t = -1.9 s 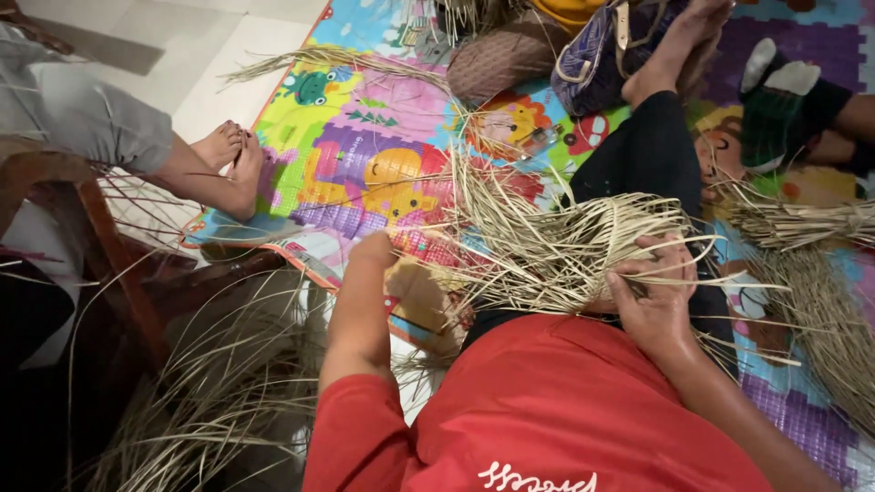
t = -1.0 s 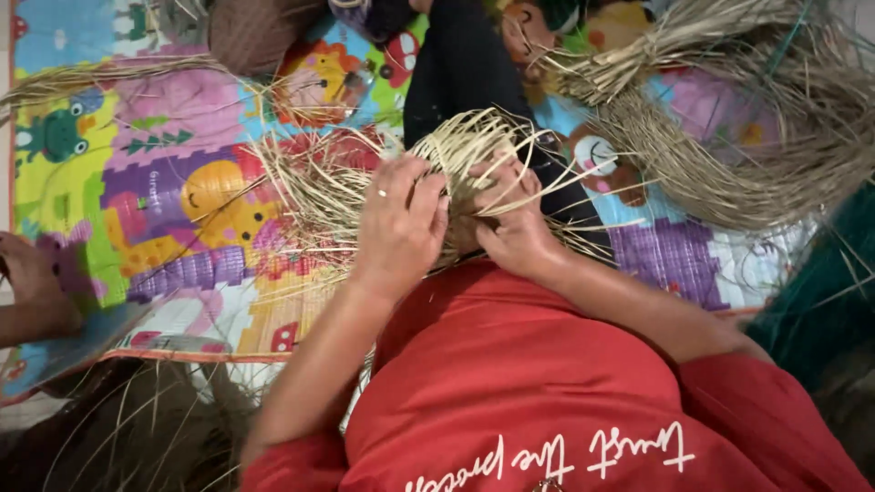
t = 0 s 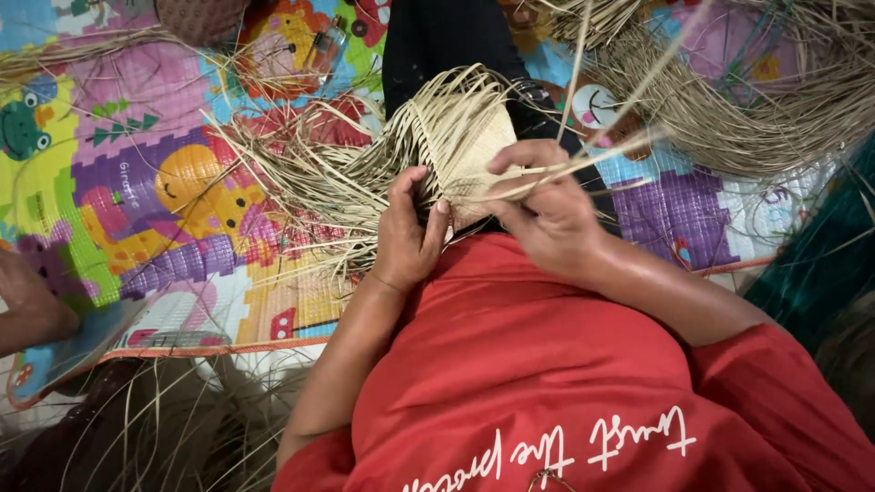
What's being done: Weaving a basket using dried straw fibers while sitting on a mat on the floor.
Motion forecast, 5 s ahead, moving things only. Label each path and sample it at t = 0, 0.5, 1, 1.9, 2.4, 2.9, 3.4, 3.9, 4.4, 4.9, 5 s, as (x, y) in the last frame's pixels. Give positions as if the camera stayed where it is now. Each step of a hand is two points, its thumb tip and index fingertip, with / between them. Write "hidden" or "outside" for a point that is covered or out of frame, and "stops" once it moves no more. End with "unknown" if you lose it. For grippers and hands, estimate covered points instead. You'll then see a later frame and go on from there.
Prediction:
left hand: (442, 208)/(422, 174) (446, 206)/(426, 184) (442, 208)/(429, 194) (437, 210)/(431, 199) (433, 217)/(445, 211) (431, 222)/(435, 212) (435, 220)/(437, 214) (439, 217)/(440, 214) (442, 212)/(432, 206) (439, 214)/(431, 214) (439, 213)/(432, 216)
right hand: (487, 201)/(488, 201) (506, 201)/(501, 163) (466, 204)/(465, 184) (460, 221)/(449, 216) (485, 262)/(470, 255) (466, 211)/(462, 204) (459, 192)/(457, 189) (444, 186)/(435, 184) (428, 198)/(423, 201) (455, 217)/(444, 203) (454, 210)/(448, 204)

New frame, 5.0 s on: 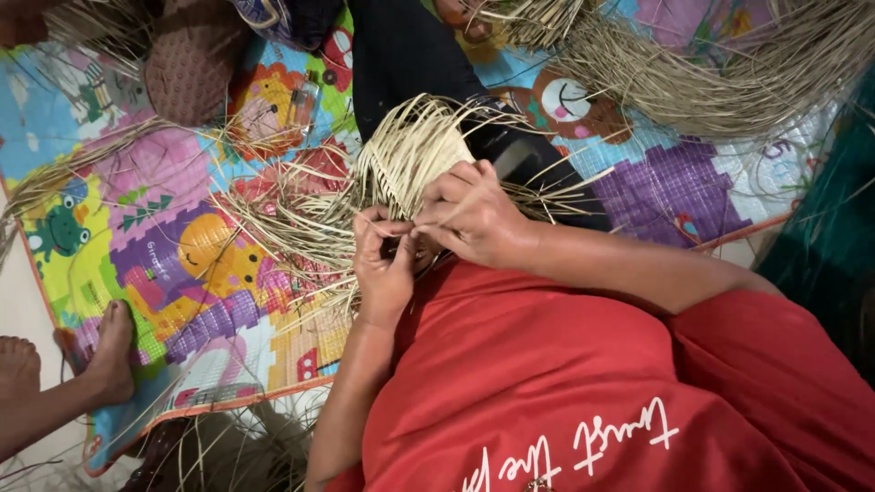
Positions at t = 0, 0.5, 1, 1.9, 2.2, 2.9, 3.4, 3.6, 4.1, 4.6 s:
partly woven straw basket: (414, 169) (426, 170) (414, 167) (411, 181) (409, 183) (406, 187) (410, 188) (406, 178) (415, 177) (419, 187)
left hand: (417, 228)/(411, 233) (418, 221)/(411, 223) (417, 222)/(408, 224) (416, 236)/(417, 232) (414, 237)/(418, 234) (406, 240)/(410, 239) (406, 234)/(405, 233) (409, 233)/(410, 229) (419, 226)/(421, 221) (364, 222)/(367, 215)
right hand: (420, 226)/(415, 221) (447, 173)/(449, 161) (415, 215)/(419, 211) (416, 238)/(409, 223) (408, 221)/(411, 214) (369, 211)/(379, 202) (384, 203)/(384, 199) (405, 220)/(402, 215) (428, 238)/(417, 229) (430, 222)/(429, 217)

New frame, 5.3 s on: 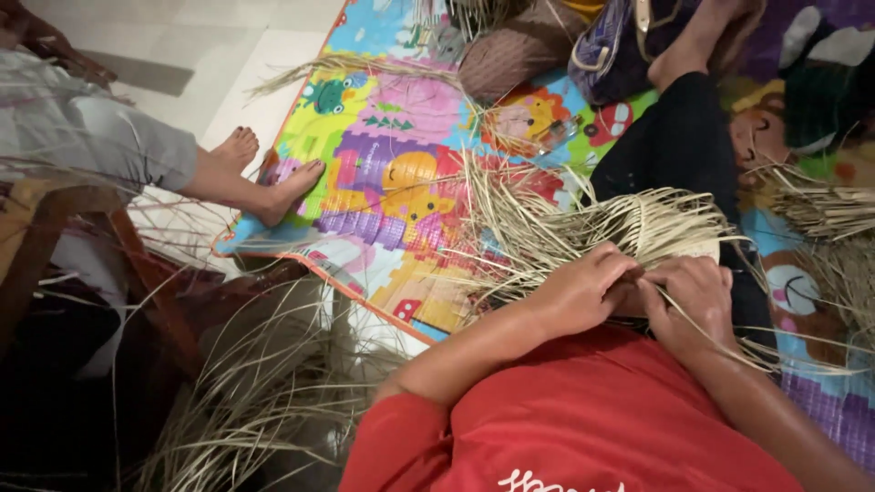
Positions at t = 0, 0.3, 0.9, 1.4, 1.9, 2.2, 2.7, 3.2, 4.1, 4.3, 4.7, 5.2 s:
partly woven straw basket: (656, 246) (656, 242) (662, 246) (663, 246) (665, 236) (662, 242) (680, 253) (652, 258) (661, 248) (667, 243) (658, 247) (652, 243)
left hand: (622, 289)/(634, 271) (620, 285)/(636, 270) (624, 298)/(624, 283) (614, 298)/(623, 275) (614, 283)/(623, 269) (607, 281)/(618, 270) (609, 285)/(623, 268) (598, 286)/(581, 270) (609, 286)/(604, 285) (610, 285)/(604, 286) (621, 283)/(612, 283) (611, 281)/(605, 277)
right hand: (643, 280)/(648, 277) (649, 285)/(656, 279) (642, 292)/(638, 286) (642, 289)/(641, 278) (642, 282)/(646, 280) (660, 266)/(662, 264) (637, 258)/(638, 254) (607, 253)/(599, 251) (639, 286)/(645, 279) (643, 280)/(638, 276) (659, 257)/(660, 262) (626, 282)/(632, 274)

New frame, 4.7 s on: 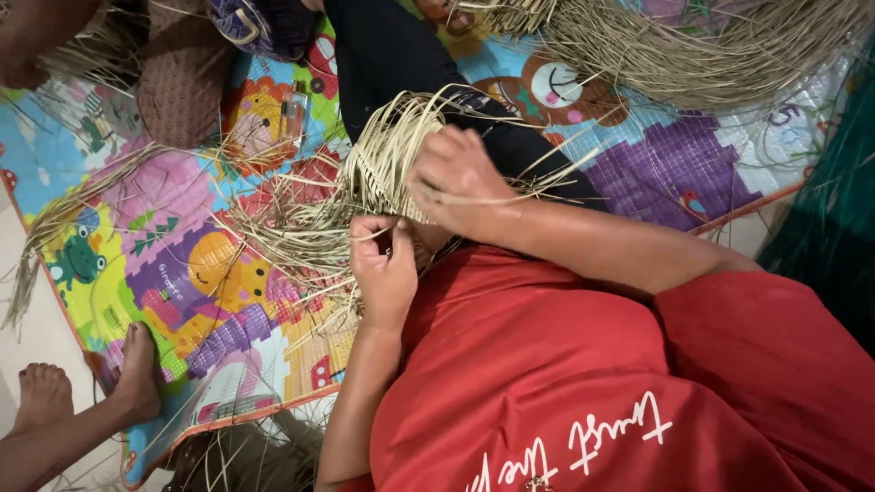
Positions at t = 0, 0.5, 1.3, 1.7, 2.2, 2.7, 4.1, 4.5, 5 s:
partly woven straw basket: (403, 171) (397, 171) (398, 171) (400, 172) (409, 177) (405, 180) (408, 175) (406, 174) (398, 190)
left hand: (409, 223)/(401, 231) (405, 225)/(395, 229) (407, 221)/(403, 217) (404, 224)/(404, 223) (403, 229)/(400, 226) (404, 230)/(397, 227) (157, 309)/(169, 326) (157, 327)/(168, 329) (415, 241)/(417, 227)
right hand: (409, 180)/(415, 182) (403, 226)/(402, 215) (410, 230)/(408, 224) (410, 221)/(404, 214) (391, 214)/(383, 212) (388, 227)/(378, 230) (415, 218)/(418, 217) (405, 225)/(404, 219) (410, 246)/(405, 240)

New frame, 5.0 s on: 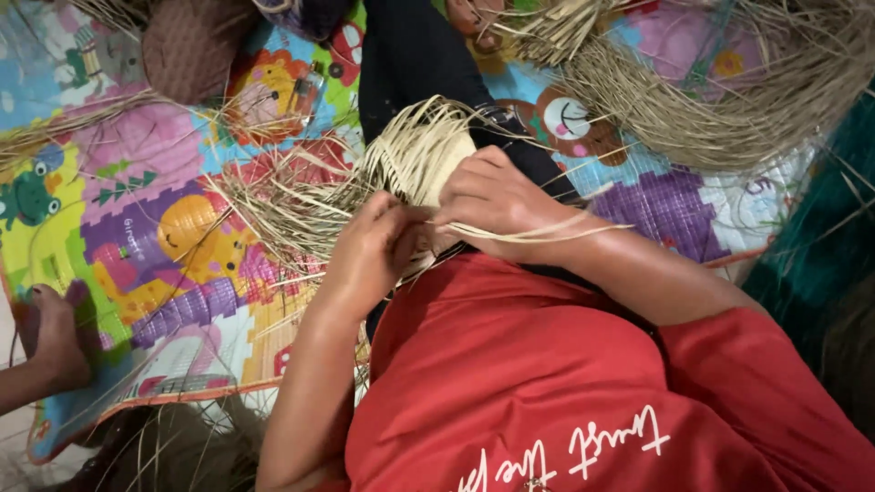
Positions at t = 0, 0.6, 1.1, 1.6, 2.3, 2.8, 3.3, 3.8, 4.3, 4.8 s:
partly woven straw basket: (427, 174) (433, 178) (416, 170) (412, 173) (408, 178) (416, 181) (428, 179) (427, 162) (425, 167) (430, 161)
left hand: (424, 230)/(430, 217) (417, 222)/(422, 217) (419, 221)/(419, 216) (420, 223)/(415, 219) (413, 216)/(414, 215) (422, 210)/(413, 211) (419, 212)/(413, 207) (420, 209)/(414, 208) (120, 265)/(136, 267) (353, 181)/(363, 177)
right hand: (439, 227)/(432, 222) (571, 196)/(569, 195) (440, 230)/(441, 224) (434, 230)/(439, 212) (385, 202)/(390, 191) (345, 205)/(353, 186) (430, 123)/(437, 136) (417, 211)/(415, 205) (428, 190)/(434, 191) (426, 190)/(433, 190)

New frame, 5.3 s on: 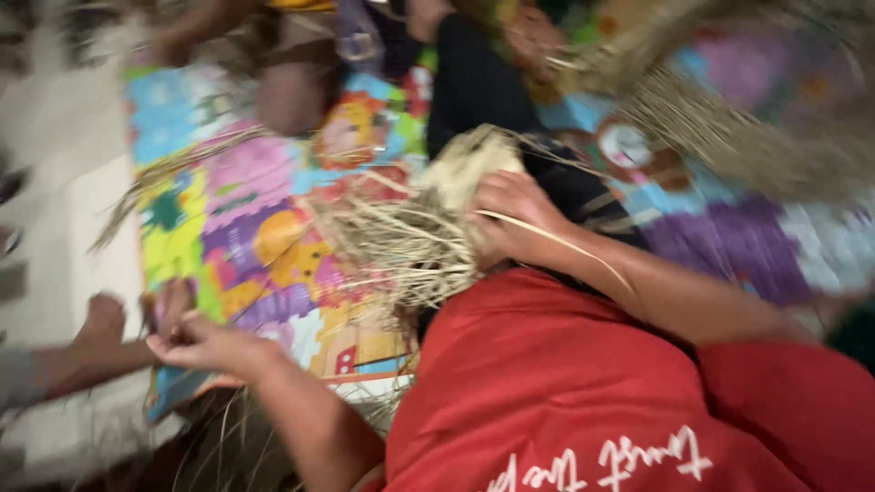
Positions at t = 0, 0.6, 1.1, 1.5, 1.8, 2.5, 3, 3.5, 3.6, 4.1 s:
partly woven straw basket: (468, 195) (499, 207) (468, 207) (472, 212) (470, 217) (460, 218) (462, 213) (489, 214) (486, 222) (493, 222)
left hand: (189, 283)/(154, 312) (497, 222)/(492, 210) (452, 235)/(442, 220) (464, 253)/(455, 248) (462, 262)/(454, 258) (444, 268)/(443, 272) (451, 262)/(449, 268) (484, 265)/(481, 254) (494, 267)/(487, 260) (504, 281)/(510, 276)
right hand: (467, 215)/(475, 217) (500, 211)/(502, 210) (502, 187)/(502, 174) (490, 161)/(493, 166) (510, 175)/(498, 169) (459, 150)/(466, 164) (403, 126)/(410, 96) (598, 170)/(599, 143) (561, 182)/(561, 176) (486, 146)/(497, 163)

